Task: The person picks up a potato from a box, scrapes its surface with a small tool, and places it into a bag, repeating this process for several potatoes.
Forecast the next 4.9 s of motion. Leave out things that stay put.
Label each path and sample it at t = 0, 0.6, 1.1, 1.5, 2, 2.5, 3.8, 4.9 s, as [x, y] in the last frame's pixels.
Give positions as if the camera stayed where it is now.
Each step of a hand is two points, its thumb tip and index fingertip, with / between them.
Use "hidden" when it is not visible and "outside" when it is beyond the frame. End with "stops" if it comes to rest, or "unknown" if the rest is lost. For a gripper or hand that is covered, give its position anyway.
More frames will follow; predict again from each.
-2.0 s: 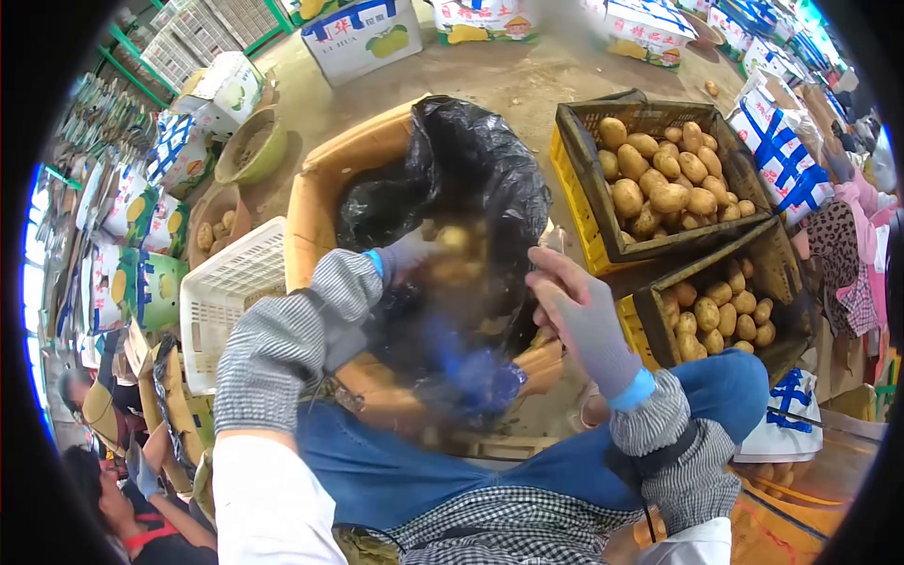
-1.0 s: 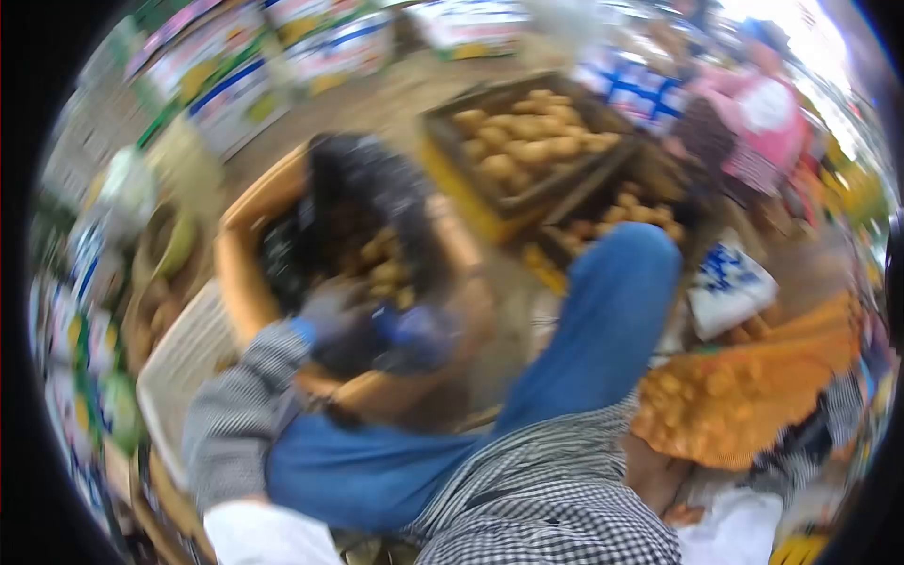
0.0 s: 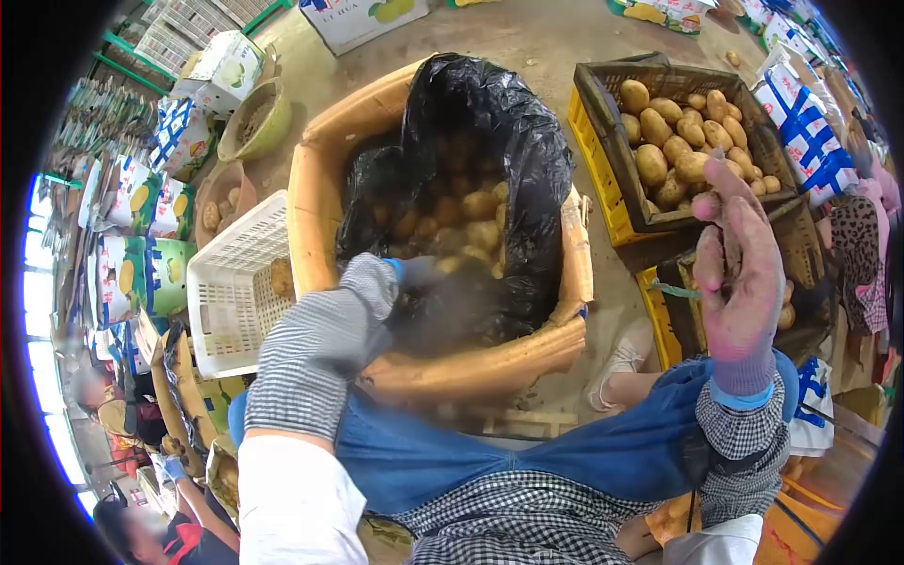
small scraping knife with green cord: [726, 251] hidden hidden hidden hidden hidden [712, 238] [674, 194]
left hand: [455, 270]/[455, 269] [457, 265]/[469, 213] [466, 271]/[447, 234] [420, 224]/[428, 220] [446, 235]/[439, 241] [444, 241]/[453, 243] [416, 233]/[408, 208] [411, 231]/[409, 201]
right hand: [747, 206]/[711, 169] [484, 351]/[487, 254] [465, 338]/[461, 262] [460, 323]/[467, 257] [456, 330]/[463, 258] [500, 316]/[480, 273] [729, 207]/[711, 166] [674, 220]/[662, 187]

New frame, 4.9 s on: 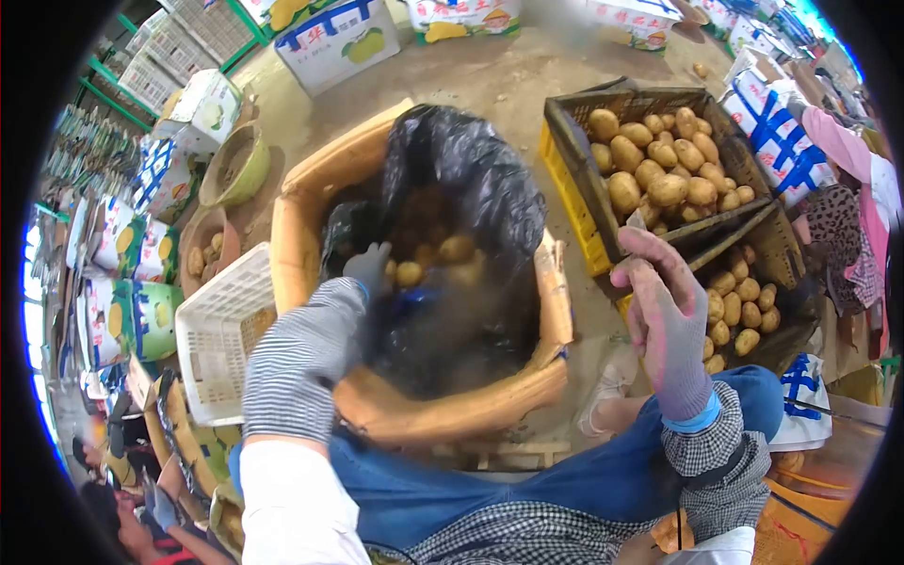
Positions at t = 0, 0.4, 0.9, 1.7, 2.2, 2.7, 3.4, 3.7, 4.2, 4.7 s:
small scraping knife with green cord: [640, 243] hidden hidden [511, 292] hidden hidden hidden hidden hidden hidden
long oval potato: hidden [432, 330] [451, 358] [427, 348] [427, 355] [428, 343] [448, 349] [450, 355] [453, 356] [442, 367]
left hand: [392, 280]/[388, 251] [444, 385]/[415, 276] [443, 405]/[427, 314] [381, 342]/[439, 313] [392, 346]/[446, 322] [406, 340]/[440, 314] [453, 401]/[425, 312] [460, 407]/[430, 319] [474, 398]/[424, 299] [434, 369]/[441, 324]
right hand: [641, 269]/[629, 236] [460, 376]/[459, 305] [465, 407]/[453, 322] [495, 305]/[505, 227] [470, 356]/[444, 318] [459, 361]/[436, 333] [460, 363]/[465, 291] [479, 340]/[460, 301] [471, 382]/[448, 306] [471, 384]/[444, 319]

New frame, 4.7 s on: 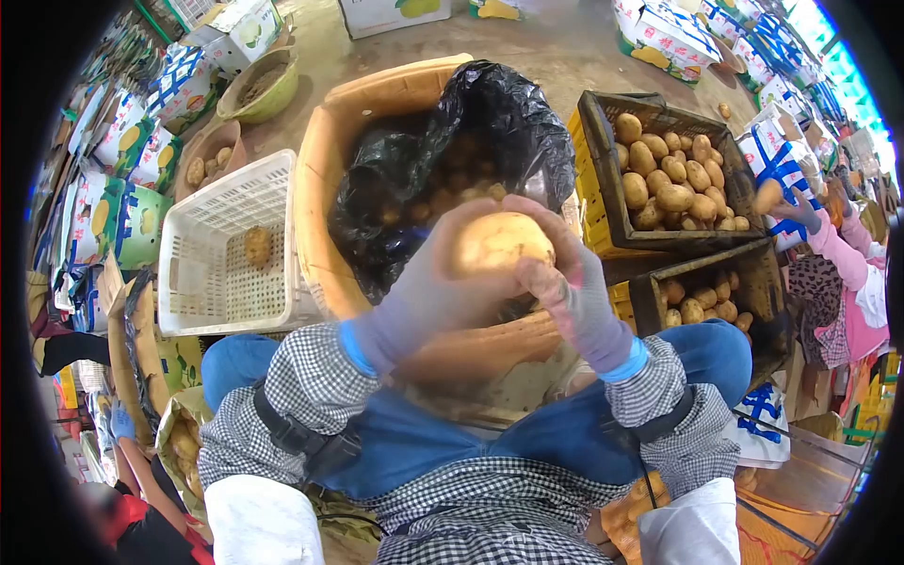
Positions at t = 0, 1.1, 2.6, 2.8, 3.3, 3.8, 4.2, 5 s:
long oval potato: [503, 250] [593, 247] hidden hidden hidden hidden hidden hidden
small oval potato with a dark spot: hidden hidden [513, 261] [499, 269] [526, 262] [603, 246] [567, 281] [600, 279]
left hand: [495, 250]/[498, 220] [459, 202]/[474, 182] [504, 315]/[492, 210] [503, 296]/[495, 224] [494, 263]/[509, 229] [455, 217]/[461, 209] [552, 311]/[566, 246] [539, 266]/[546, 206]
right hand: [548, 252]/[514, 206] [630, 244]/[598, 231] [530, 312]/[525, 223] [506, 315]/[526, 228] [541, 303]/[528, 222] [635, 234]/[578, 220] [556, 314]/[600, 231] [601, 294]/[589, 259]

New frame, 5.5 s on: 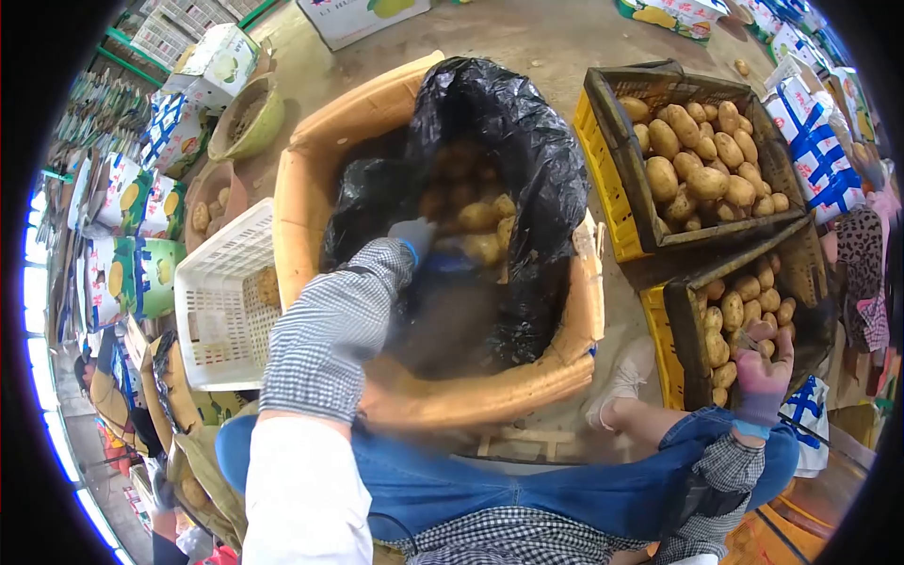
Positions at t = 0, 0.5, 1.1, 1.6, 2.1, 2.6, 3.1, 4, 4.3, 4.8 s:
small scraping knife with green cord: hidden [731, 345] hidden hidden hidden hidden hidden [669, 251] hidden hidden
small yellow potato: hidden hidden [505, 397] [440, 404] [618, 437] hidden hidden hidden hidden hidden
round blemished potato: hidden hidden hidden hidden hidden hidden hidden [475, 216] [483, 291] [483, 373]
left hand: [432, 241]/[431, 232] [426, 265]/[431, 252] [503, 435]/[526, 320] [457, 450]/[442, 352] [494, 442]/[487, 342] unknown
right hand: [782, 327]/[762, 314] [764, 315]/[749, 291] [503, 443]/[496, 360] [522, 420]/[510, 354] [608, 480]/[653, 379] unknown

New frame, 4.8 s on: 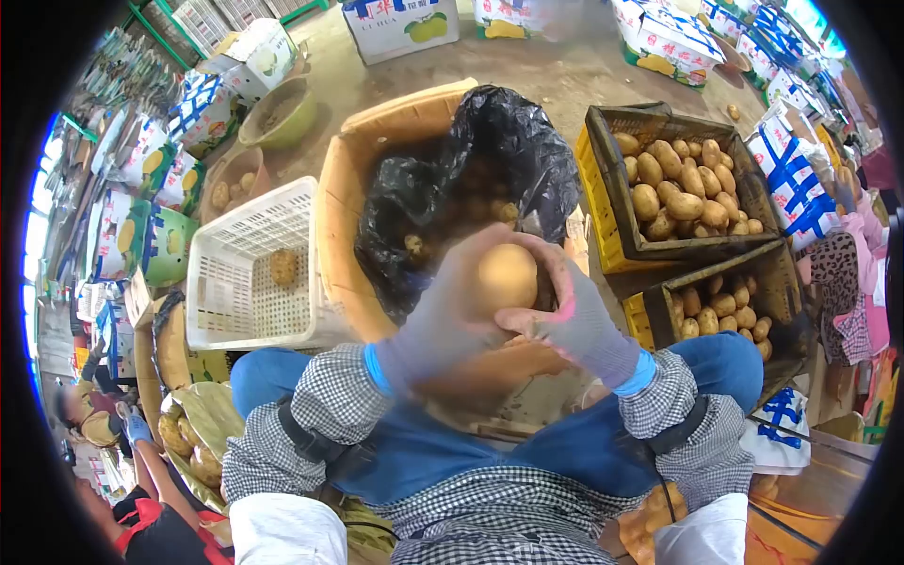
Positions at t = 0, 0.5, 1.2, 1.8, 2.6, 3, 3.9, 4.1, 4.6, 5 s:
small scraping knife with green cord: hidden hidden [527, 297] [530, 306] [552, 300] hidden hidden hidden hidden [647, 228]
round blemished potato: [506, 277] [490, 278] [487, 261] [505, 269] [509, 289] [517, 303] hidden hidden hidden hidden
left hand: [514, 327]/[493, 233] [514, 318]/[502, 249] [499, 304]/[468, 227] [509, 310]/[505, 259] [491, 269]/[507, 263] [497, 270]/[514, 272] unknown
right hand: [504, 322]/[516, 239] [511, 264]/[494, 248] [506, 276]/[503, 230] [506, 287]/[502, 234] [534, 273]/[509, 259] [539, 279]/[520, 268] unknown

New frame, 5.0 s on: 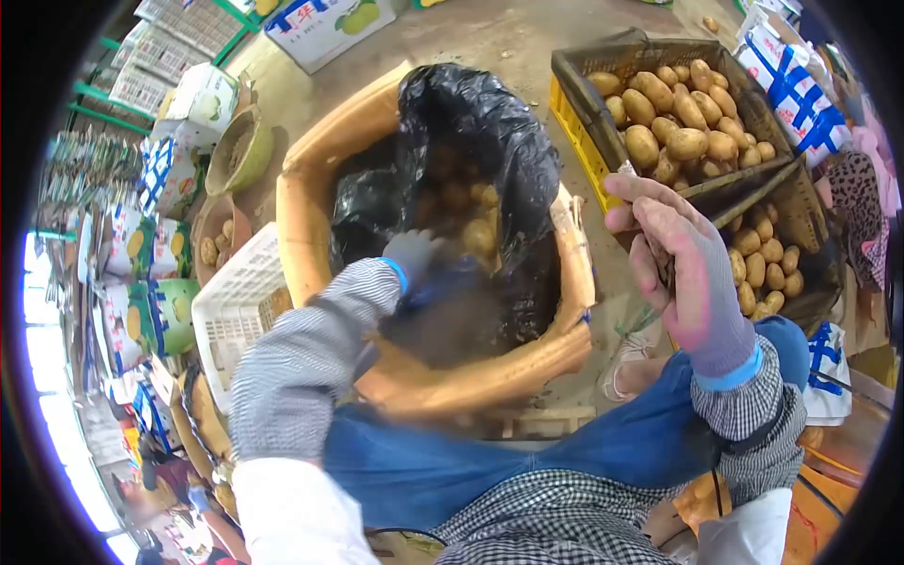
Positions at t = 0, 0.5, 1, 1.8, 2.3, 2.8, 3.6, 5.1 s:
small scraping knife with green cord: [650, 237] [627, 222] hidden hidden hidden hidden hidden hidden
large speckled potato: hidden [424, 222] [441, 360] [440, 327] [433, 324] [440, 305] stops
left hand: [425, 262]/[438, 243] [423, 226]/[428, 203] [404, 354]/[441, 304] [419, 367]/[394, 275] [388, 335]/[404, 274] [403, 330]/[410, 270] [397, 305]/[443, 277] [409, 311]/[446, 312]
right hand: [663, 206]/[622, 188] [628, 228]/[599, 205] [473, 426]/[448, 310] [465, 389]/[469, 239] [488, 346]/[455, 233] [493, 319]/[467, 268] [482, 316]/[467, 278] [478, 374]/[436, 339]

